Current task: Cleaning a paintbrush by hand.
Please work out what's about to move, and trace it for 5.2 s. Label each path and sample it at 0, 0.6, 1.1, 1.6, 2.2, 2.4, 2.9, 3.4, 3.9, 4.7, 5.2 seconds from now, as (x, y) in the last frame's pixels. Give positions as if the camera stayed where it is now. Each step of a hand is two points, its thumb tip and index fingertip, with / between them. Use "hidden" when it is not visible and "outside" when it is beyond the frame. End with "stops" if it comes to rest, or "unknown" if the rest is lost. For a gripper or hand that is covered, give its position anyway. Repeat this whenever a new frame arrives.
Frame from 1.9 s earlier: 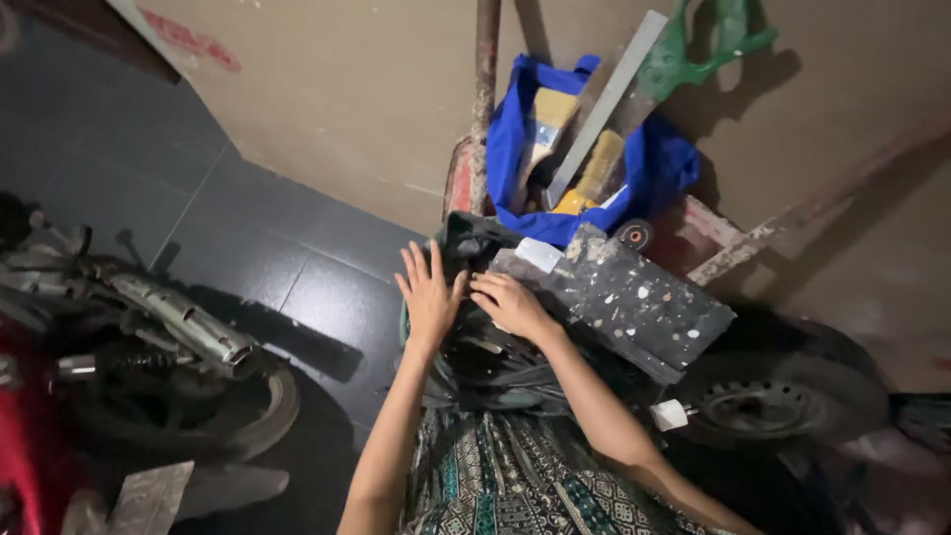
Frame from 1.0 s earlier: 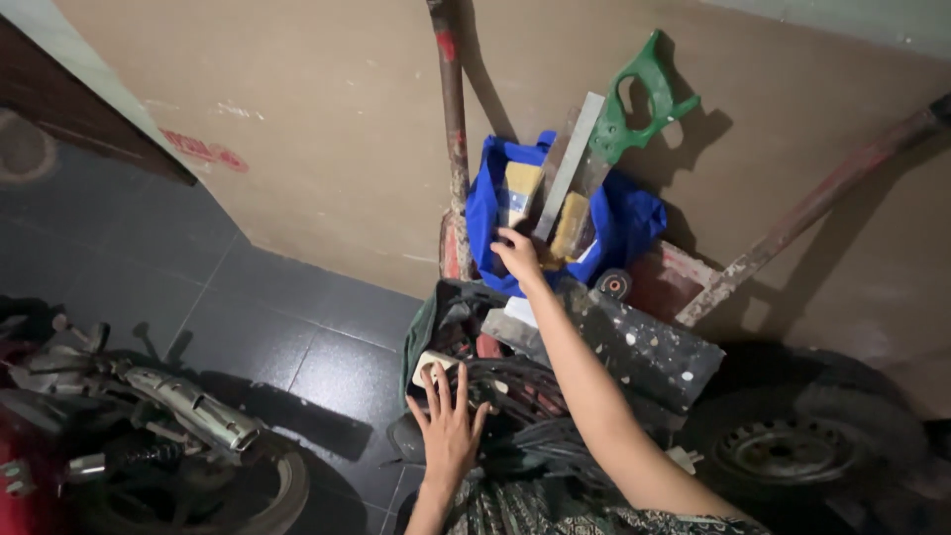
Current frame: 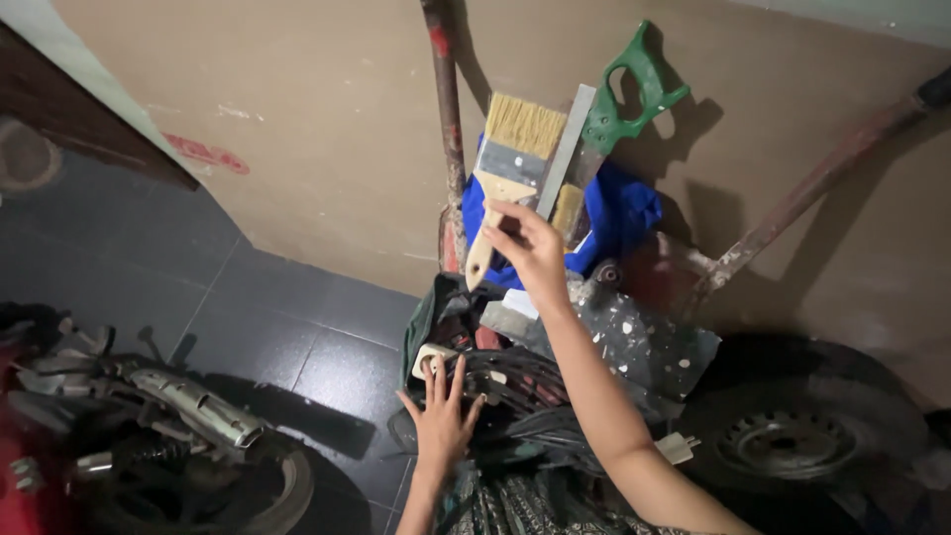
wooden-handled paintbrush: (507, 178) (405, 367) (375, 396) (360, 421) (374, 416) (371, 417) (390, 417) (390, 416) (406, 394) (439, 399) (570, 414)
left hand: (481, 398)/(457, 356) (412, 427)/(432, 411) (384, 433)/(414, 434) (383, 451)/(409, 450) (386, 450)/(416, 454) (383, 459)/(409, 448) (389, 456)/(422, 447) (385, 446)/(417, 441) (394, 431)/(431, 431) (437, 448)/(425, 417) (515, 430)/(535, 461)
right hand: (488, 233)/(490, 207) (420, 416)/(410, 392) (412, 425)/(423, 412) (408, 426)/(373, 405) (409, 425)/(372, 420) (424, 426)/(389, 408) (431, 443)/(380, 430) (422, 438)/(402, 402) (442, 413)/(418, 386) (464, 411)/(449, 388) (572, 478)/(565, 423)

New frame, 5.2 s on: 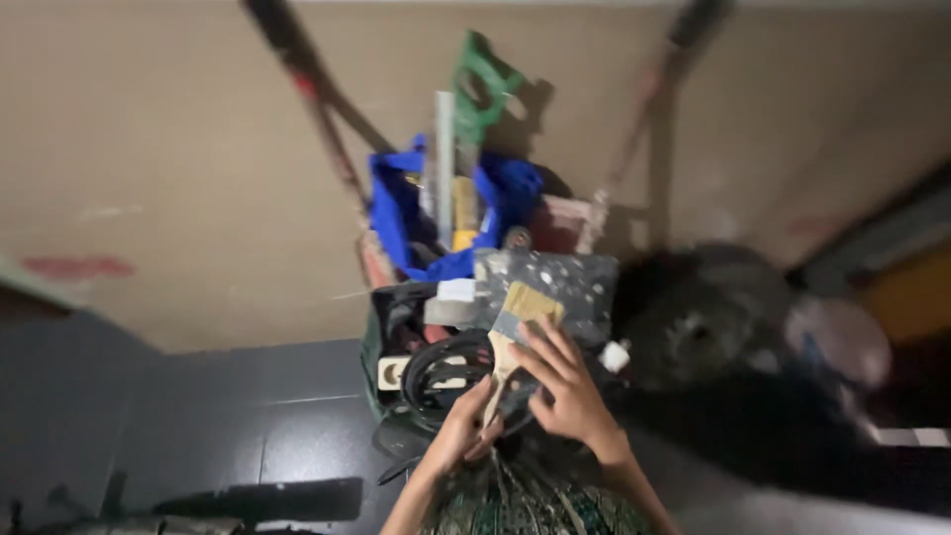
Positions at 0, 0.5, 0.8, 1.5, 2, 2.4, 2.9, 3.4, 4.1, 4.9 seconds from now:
wooden-handled paintbrush: (511, 337) (605, 413) (645, 461) (651, 452) (533, 365) (430, 350) (341, 388) (331, 433) (358, 405) (283, 398)
left hand: (481, 383)/(507, 402) (554, 437)/(571, 433) (590, 472)/(608, 471) (588, 454)/(601, 459) (484, 395)/(510, 387) (402, 399)/(424, 378) (362, 452)/(349, 426) (366, 492)/(348, 474) (378, 462)/(374, 444) (310, 470)/(306, 441)
right hand: (535, 391)/(511, 349) (608, 442)/(602, 417) (657, 492)/(667, 464) (646, 485)/(667, 461) (543, 393)/(552, 361) (453, 376)/(446, 341) (368, 394)/(336, 375) (357, 428)/(331, 426) (387, 413)/(335, 406) (345, 425)/(300, 410)

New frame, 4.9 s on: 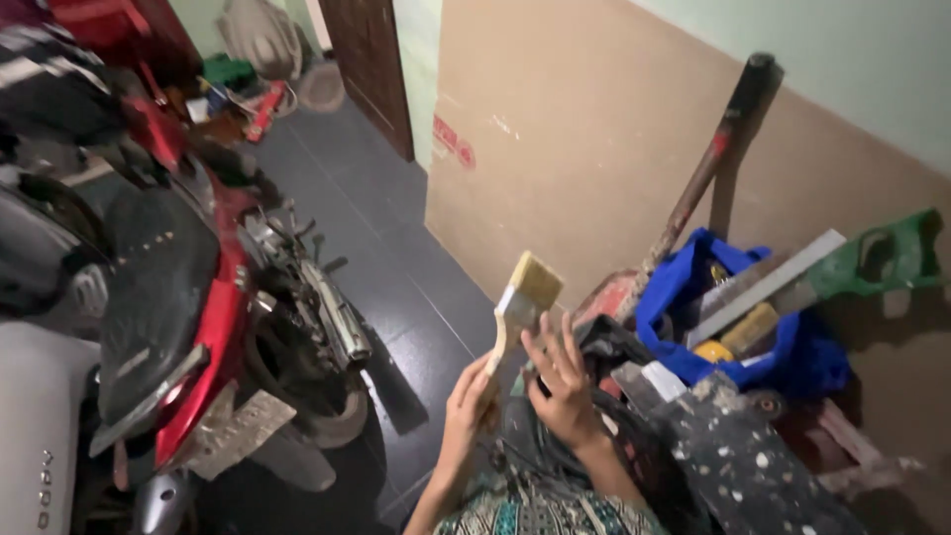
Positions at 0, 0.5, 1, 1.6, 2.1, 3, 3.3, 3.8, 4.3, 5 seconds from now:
wooden-handled paintbrush: (514, 317) (525, 339) (540, 344) (541, 335) (525, 335) (548, 338) (551, 336) (542, 340) (535, 340) (528, 340)
left hand: (483, 375)/(495, 356) (506, 394)/(500, 363) (513, 400)/(522, 384) (526, 393)/(527, 374) (486, 378)/(505, 374) (501, 382)/(523, 381) (503, 380)/(525, 381) (517, 397)/(553, 400) (515, 402)/(522, 391) (501, 392)/(523, 404)
right hand: (530, 377)/(523, 337) (537, 356)/(524, 333) (551, 365)/(538, 342) (543, 374)/(530, 352) (551, 372)/(542, 348) (550, 369)/(544, 337) (564, 357)/(537, 328) (561, 365)/(551, 324) (564, 374)/(561, 329) (547, 381)/(521, 346)

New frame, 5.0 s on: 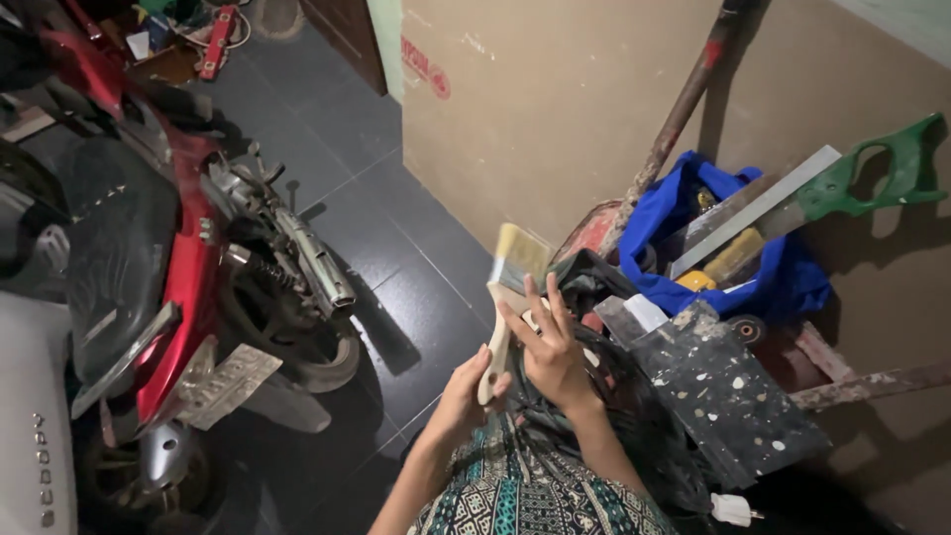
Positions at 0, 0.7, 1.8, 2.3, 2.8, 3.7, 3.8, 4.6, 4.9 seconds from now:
wooden-handled paintbrush: (508, 291) (498, 291) (500, 293) (515, 304) (515, 305) (526, 307) (525, 303) (501, 299) (495, 302)
left hand: (484, 347)/(509, 356) (463, 343)/(501, 343) (487, 350)/(483, 328) (483, 355)/(491, 339) (489, 358)/(502, 352) (487, 356)/(500, 363) (479, 347)/(492, 368) (473, 350)/(491, 354) (464, 353)/(489, 353)
right hand: (532, 332)/(501, 300) (517, 342)/(498, 302) (507, 342)/(485, 314) (525, 332)/(512, 311) (507, 349)/(487, 329) (550, 329)/(523, 299) (550, 328)/(527, 296) (529, 329)/(518, 302) (519, 335)/(507, 302)

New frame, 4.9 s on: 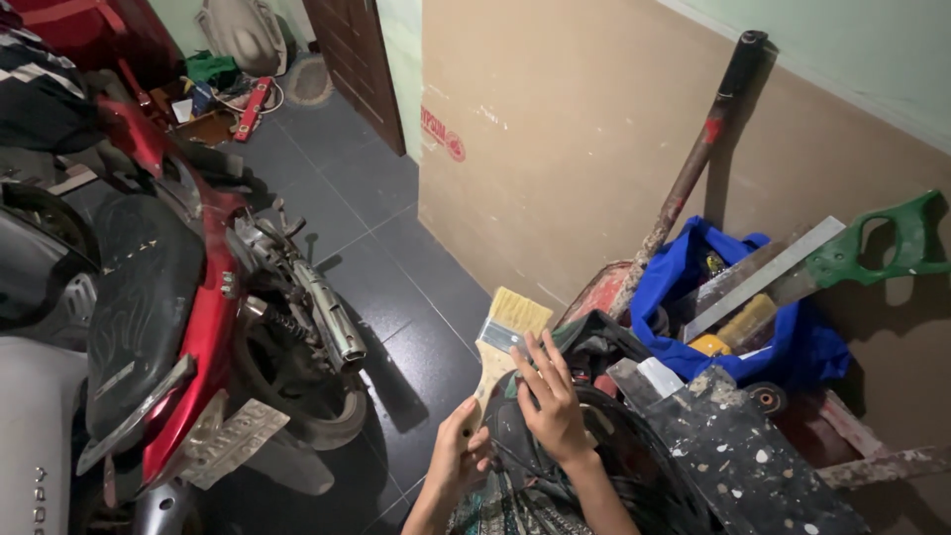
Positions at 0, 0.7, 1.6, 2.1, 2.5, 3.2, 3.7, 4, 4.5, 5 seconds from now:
wooden-handled paintbrush: (501, 349) (506, 353) (515, 355) (515, 355) (514, 358) (516, 355) (526, 377) (533, 369) (516, 371) (526, 377)
left hand: (469, 399)/(493, 400) (475, 398)/(489, 419) (477, 403)/(488, 428) (477, 403)/(492, 423) (474, 401)/(492, 421) (486, 413)/(502, 405) (494, 424)/(491, 399) (503, 418)/(513, 416) (496, 415)/(507, 415) (501, 422)/(507, 423)
right hand: (524, 382)/(512, 349) (527, 388)/(527, 353) (536, 393)/(520, 354) (530, 392)/(531, 351) (536, 386)/(553, 350) (536, 375)/(519, 339) (544, 391)/(521, 351) (559, 384)/(538, 358) (533, 397)/(522, 365) (541, 405)/(535, 369)

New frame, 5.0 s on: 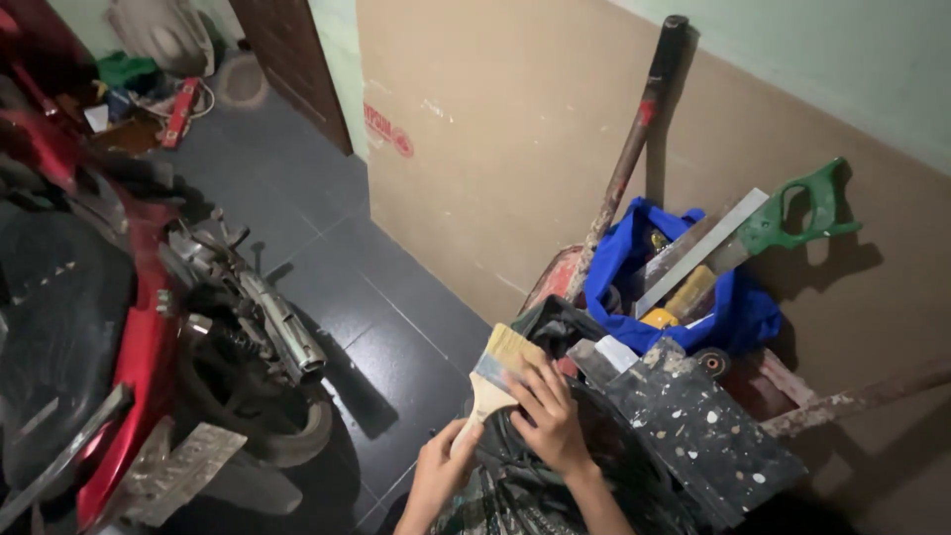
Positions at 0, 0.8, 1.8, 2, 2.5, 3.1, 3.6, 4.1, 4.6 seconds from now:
wooden-handled paintbrush: (496, 380) (504, 389) (484, 339) (481, 334) (484, 350) (497, 354) (480, 359) (468, 361) (464, 358)
left hand: (475, 429)/(482, 429) (480, 437)/(484, 438) (456, 390)/(476, 387) (457, 384)/(484, 391) (458, 398)/(479, 399) (470, 404)/(491, 394) (451, 402)/(474, 406) (438, 407)/(465, 406) (437, 404)/(462, 399)
right hand: (513, 407)/(504, 372) (521, 423)/(518, 394) (515, 381)/(494, 349) (506, 376)/(489, 339) (520, 388)/(498, 348) (511, 386)/(520, 332) (503, 395)/(495, 345) (493, 394)/(498, 344) (499, 393)/(502, 348)

